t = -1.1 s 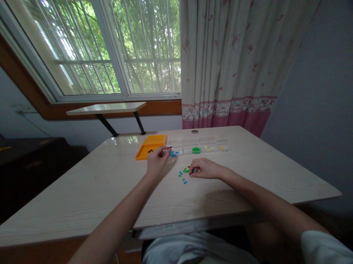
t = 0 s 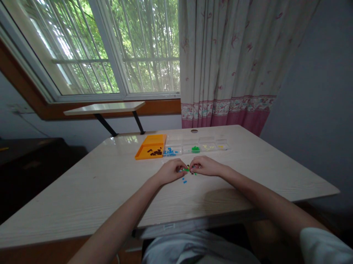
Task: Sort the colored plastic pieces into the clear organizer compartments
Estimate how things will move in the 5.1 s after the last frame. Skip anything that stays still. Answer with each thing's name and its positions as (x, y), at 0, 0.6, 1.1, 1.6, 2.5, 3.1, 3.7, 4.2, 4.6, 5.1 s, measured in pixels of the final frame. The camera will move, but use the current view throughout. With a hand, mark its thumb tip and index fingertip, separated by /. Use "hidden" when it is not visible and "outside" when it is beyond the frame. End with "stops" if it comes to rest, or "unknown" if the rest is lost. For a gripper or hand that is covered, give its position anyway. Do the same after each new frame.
green plastic piece: hidden hidden (187, 164) (188, 163) (203, 144) (199, 145) hidden hidden hidden hidden
blue plastic piece: (180, 172) (180, 172) (180, 172) (180, 172) (180, 172) (182, 168) (185, 165) (185, 163) (180, 155) (177, 150)
left hand: (186, 172)/(188, 170) (186, 171)/(188, 171) (186, 165)/(187, 166) (186, 166)/(186, 166) (179, 172)/(182, 172) (179, 168)/(181, 168) (181, 168)/(182, 167) (183, 165)/(183, 165) (177, 157)/(177, 157) (174, 154)/(175, 153)
right hand: (192, 171)/(191, 172) (191, 171)/(190, 170) (190, 166)/(189, 165) (189, 166)/(188, 163) (204, 146)/(203, 144) (200, 146)/(200, 144) (187, 168)/(186, 166) (188, 164)/(188, 164) (193, 160)/(191, 162) (192, 169)/(188, 164)

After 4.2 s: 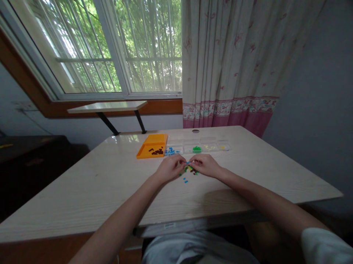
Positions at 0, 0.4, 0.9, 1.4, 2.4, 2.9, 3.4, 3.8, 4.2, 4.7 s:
blue plastic piece: (188, 163) (183, 155) (181, 150) (179, 150) hidden hidden hidden hidden hidden hidden
white plastic piece: hidden hidden hidden (193, 167) (190, 161) (189, 162) (198, 152) (201, 148) (201, 146) (209, 144)
left hand: (185, 165)/(185, 165) (180, 157)/(180, 157) (177, 154)/(178, 153) (177, 154)/(177, 153) (190, 165)/(189, 164) (189, 163)/(189, 163) (187, 168)/(189, 169) stops
right hand: (190, 164)/(190, 164) (196, 161)/(194, 162) (195, 170)/(190, 165) (195, 169)/(193, 167) (191, 162)/(191, 162) (191, 163)/(191, 162) (200, 153)/(198, 152) (203, 150)/(201, 149) (204, 148)/(202, 148) (210, 146)/(209, 144)

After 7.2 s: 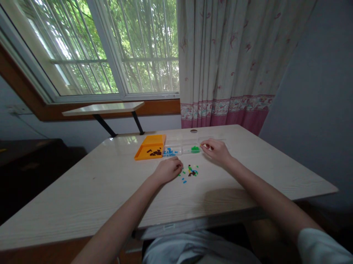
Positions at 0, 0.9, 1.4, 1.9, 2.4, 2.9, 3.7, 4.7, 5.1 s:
pale yellow plastic piece: (201, 145) (221, 141) hidden hidden hidden hidden hidden hidden hidden
light green plastic piece: hidden hidden (186, 162) (186, 162) (198, 147) (197, 146) (184, 163) (190, 156) (199, 147)
left hand: (181, 167)/(181, 168) (180, 168)/(181, 169) (184, 164)/(184, 165) (184, 164)/(185, 163) (179, 177)/(178, 175) (177, 176)/(178, 176) (182, 165)/(183, 166) (182, 162)/(182, 164) (182, 172)/(184, 171)
right hand: (203, 146)/(201, 146) (223, 141)/(221, 141) (188, 165)/(187, 162) (189, 165)/(188, 162) (200, 150)/(198, 148) (199, 149)/(198, 147) (188, 167)/(185, 164) (192, 158)/(191, 156) (200, 149)/(197, 147)

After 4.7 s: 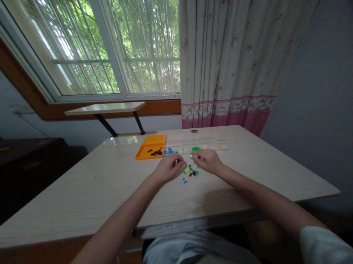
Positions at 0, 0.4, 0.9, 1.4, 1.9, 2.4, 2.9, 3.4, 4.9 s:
light green plastic piece: (191, 156) (200, 147) (198, 144) hidden hidden hidden hidden hidden hidden
cream plastic piece: hidden hidden hidden hidden hidden hidden (188, 164) (192, 156) (207, 144)
left hand: (183, 163)/(183, 164) (183, 172)/(185, 172) (182, 173)/(185, 173) (182, 172)/(185, 173) (185, 171)/(186, 170) (186, 170)/(186, 170) (187, 165)/(187, 166) (186, 164)/(187, 165) (186, 168)/(187, 169)
right hand: (193, 158)/(192, 156) (201, 150)/(198, 147) (201, 146)/(199, 144) (195, 162)/(192, 161) (192, 169)/(189, 170) (191, 169)/(189, 170) (189, 167)/(189, 166) (194, 159)/(193, 159) (209, 146)/(207, 145)

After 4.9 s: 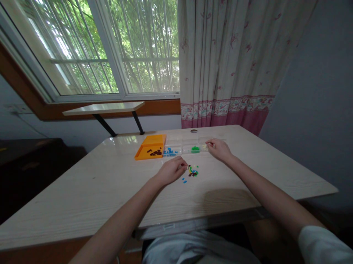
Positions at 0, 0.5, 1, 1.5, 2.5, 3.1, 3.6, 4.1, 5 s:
white plastic piece: (187, 166) (188, 161) (188, 161) (203, 140) (210, 142) hidden hidden hidden hidden
yellow plastic piece: hidden hidden hidden hidden (189, 168) (188, 161) (189, 162) (199, 146) (204, 141)
left hand: (186, 168)/(187, 168) (186, 162)/(187, 163) (186, 162)/(187, 163) (187, 172)/(190, 173) (187, 171)/(188, 172) (185, 162)/(186, 164) (186, 162)/(187, 165) (186, 185)/(182, 180) (184, 171)/(182, 173)
right hand: (209, 145)/(206, 144) (190, 164)/(188, 162) (190, 164)/(189, 162) (205, 143)/(203, 141) (211, 143)/(211, 142) (191, 164)/(188, 163) (191, 164)/(189, 163) (201, 148)/(199, 148) (206, 143)/(204, 142)

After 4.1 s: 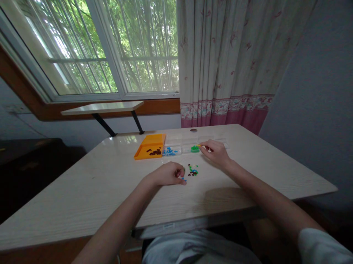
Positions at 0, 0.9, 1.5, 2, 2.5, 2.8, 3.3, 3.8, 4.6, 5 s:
yellow plastic piece: (199, 145) (204, 141) (219, 142) (221, 146) stops
blue plastic piece: (183, 178) hidden hidden hidden (187, 164) (188, 162) (175, 151) (176, 150) (165, 150) (168, 149)
left hand: (186, 185)/(181, 179) (183, 171)/(182, 172) (180, 172)/(181, 173) (185, 166)/(185, 167) (188, 166)/(186, 166) (186, 163)/(185, 163) (175, 152)/(174, 152) (175, 151)/(174, 151) (165, 151)/(163, 152) (167, 151)/(167, 151)
right hand: (200, 148)/(199, 147) (205, 143)/(204, 141) (220, 142)/(219, 141) (190, 168)/(187, 167) (190, 165)/(189, 164) (190, 162)/(190, 162) (198, 166)/(197, 165) (195, 169)/(196, 167) (200, 166)/(198, 167) (201, 168)/(198, 169)

